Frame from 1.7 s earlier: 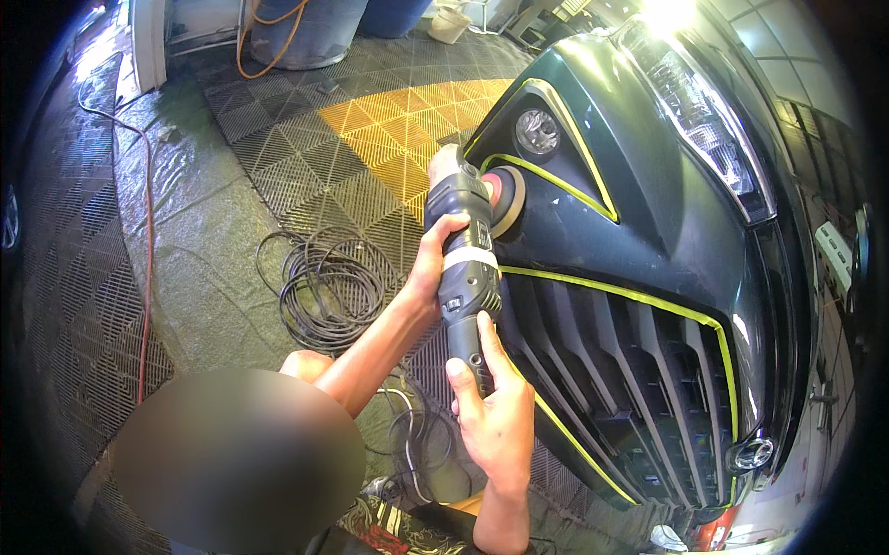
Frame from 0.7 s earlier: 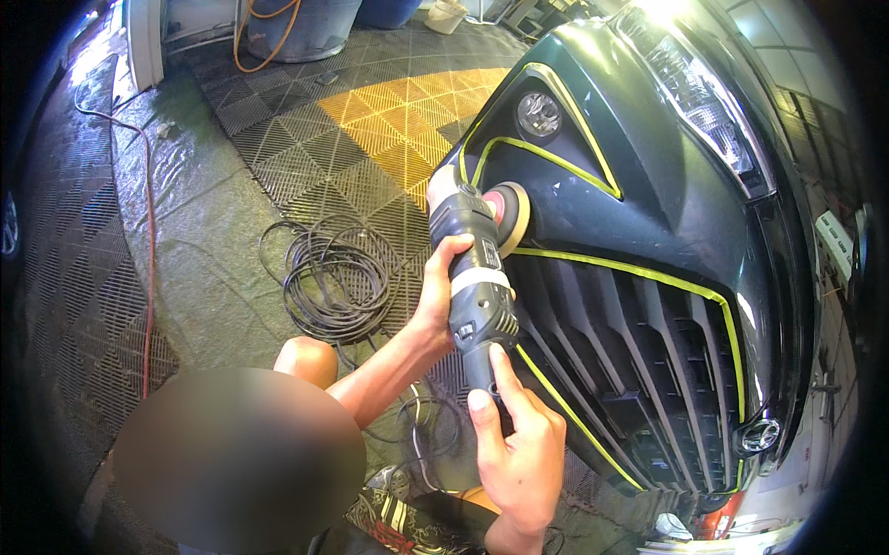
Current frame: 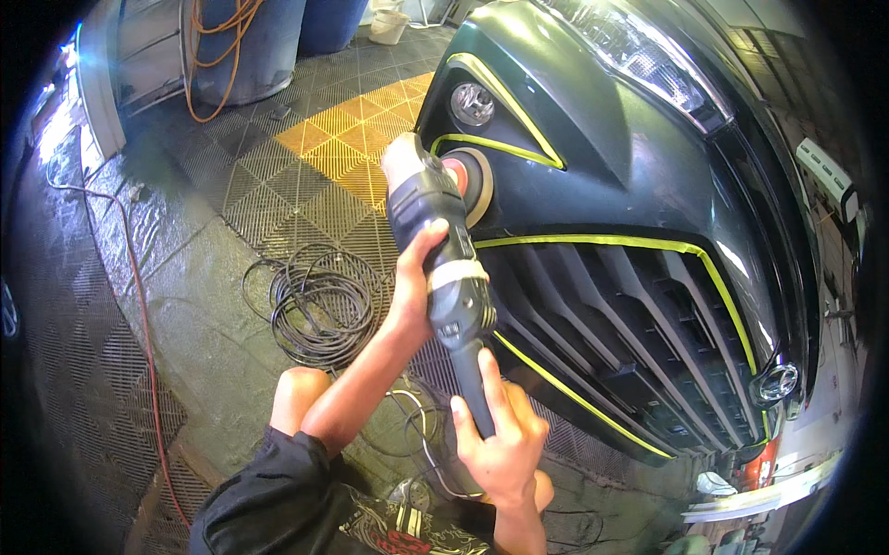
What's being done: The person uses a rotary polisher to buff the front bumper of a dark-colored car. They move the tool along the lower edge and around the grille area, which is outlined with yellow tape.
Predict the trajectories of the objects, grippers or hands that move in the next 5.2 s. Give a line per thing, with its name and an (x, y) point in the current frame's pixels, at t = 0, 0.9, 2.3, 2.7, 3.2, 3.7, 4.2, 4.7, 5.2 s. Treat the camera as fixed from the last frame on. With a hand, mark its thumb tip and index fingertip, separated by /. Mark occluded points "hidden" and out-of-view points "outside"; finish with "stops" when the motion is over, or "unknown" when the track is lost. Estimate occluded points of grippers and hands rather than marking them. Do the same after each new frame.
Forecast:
black rotary polisher with yellow pad: (444, 247) (466, 278) (426, 262) (451, 270) (452, 287) (449, 290) (476, 320) (468, 304) (477, 303)
left hand: (435, 225)/(464, 246) (459, 291)/(484, 301) (406, 238)/(444, 266) (418, 260)/(465, 281) (429, 284)/(471, 309) (418, 273)/(461, 299) (473, 350)/(505, 345) (422, 287)/(481, 314) (443, 296)/(486, 290)
right hand: (455, 405)/(483, 352) (466, 453)/(498, 427) (440, 405)/(455, 362) (447, 443)/(471, 408) (452, 464)/(479, 435) (478, 444)/(489, 408) (482, 482)/(512, 467) (502, 455)/(511, 423) (509, 453)/(523, 426)

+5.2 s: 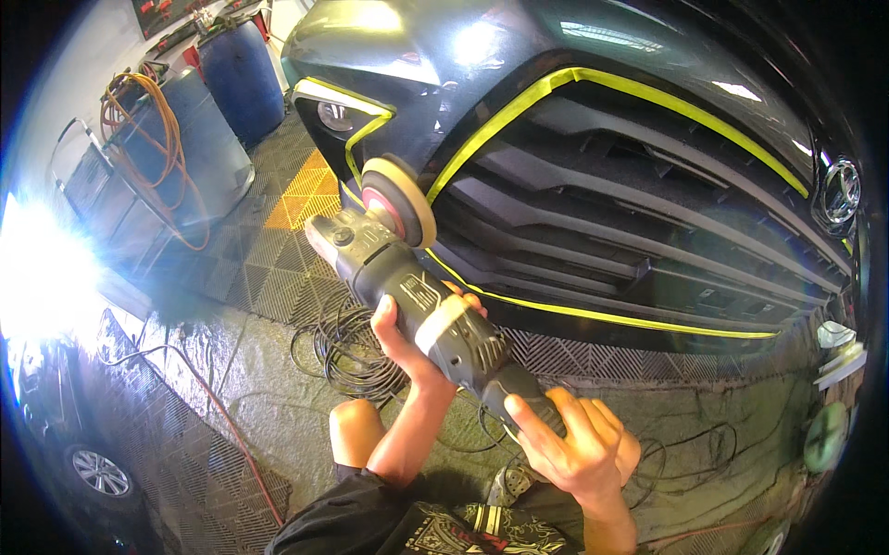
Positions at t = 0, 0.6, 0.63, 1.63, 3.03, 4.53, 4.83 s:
black rotary polisher with yellow pad: (406, 289) (393, 290) (394, 290) (438, 271) (372, 271) (332, 304) (260, 311)
left hand: (374, 298)/(428, 268) (359, 289)/(412, 272) (360, 292)/(414, 275) (399, 352)/(513, 296) (345, 272)/(409, 273) (332, 306)/(348, 301) (320, 345)/(297, 309)
right hand: (531, 425)/(507, 397) (499, 414)/(470, 383) (503, 419)/(475, 388) (565, 512)/(564, 500) (474, 409)/(453, 368) (428, 401)/(433, 356) (310, 370)/(335, 311)

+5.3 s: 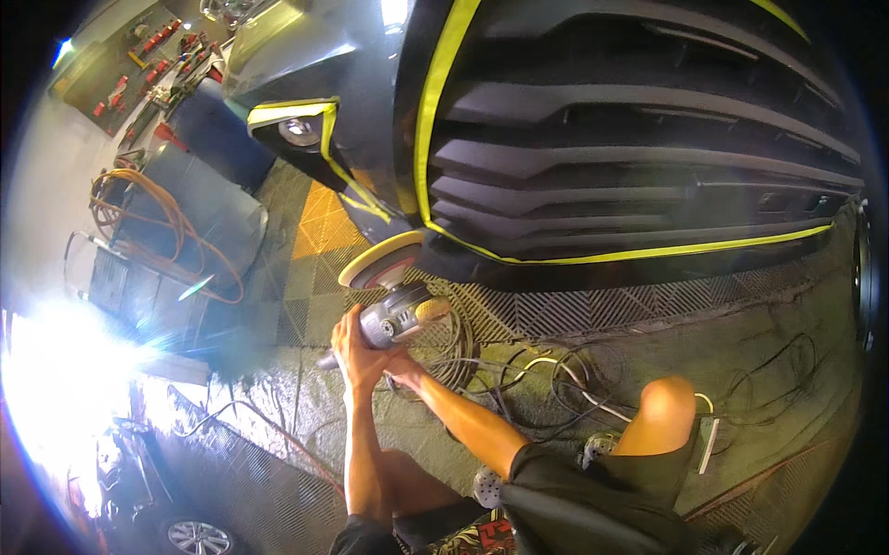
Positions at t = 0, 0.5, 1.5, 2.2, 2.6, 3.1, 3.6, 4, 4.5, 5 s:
black rotary polisher with yellow pad: (389, 312) (391, 296) (391, 288) (387, 284) (390, 279) (385, 271) (370, 266) (361, 260) (353, 251) (336, 235)
left hand: (391, 345)/(359, 306) (387, 327)/(359, 291) (390, 321)/(357, 285) (398, 319)/(356, 283) (403, 316)/(359, 279) (412, 312)/(364, 272) (413, 312)/(366, 273) (412, 312)/(370, 274) stops
right hand: (358, 352)/(358, 334) (360, 339)/(358, 320) (364, 335)/(364, 318) (362, 333)/(365, 311) (365, 323)/(369, 303) (371, 321)/(373, 296) (374, 318)/(384, 278) (376, 315)/(386, 272) (379, 308)/(385, 264) (375, 306)/(386, 257)

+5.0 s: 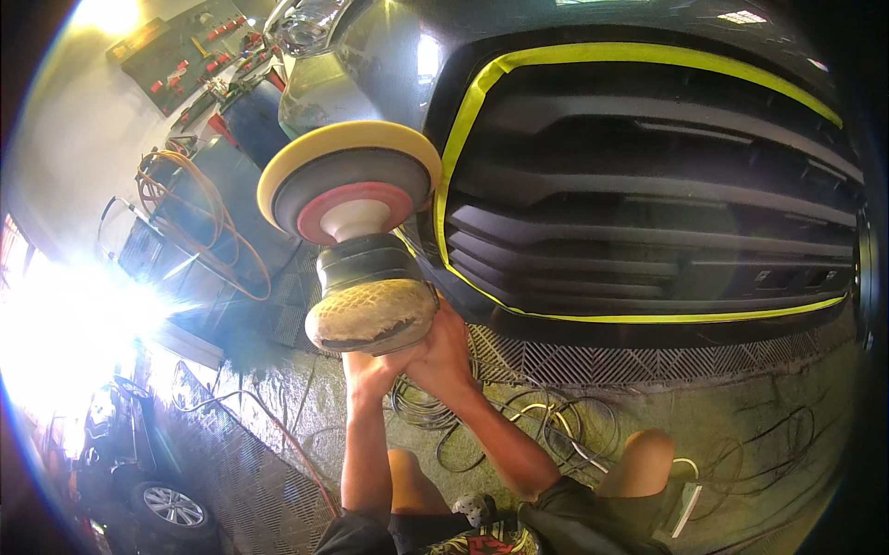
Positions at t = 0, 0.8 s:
black rotary polisher with yellow pad: (364, 264) (342, 206)
left hand: (421, 340)/(392, 299) (407, 323)/(349, 251)
right hand: (387, 331)/(404, 291) (351, 324)/(390, 256)

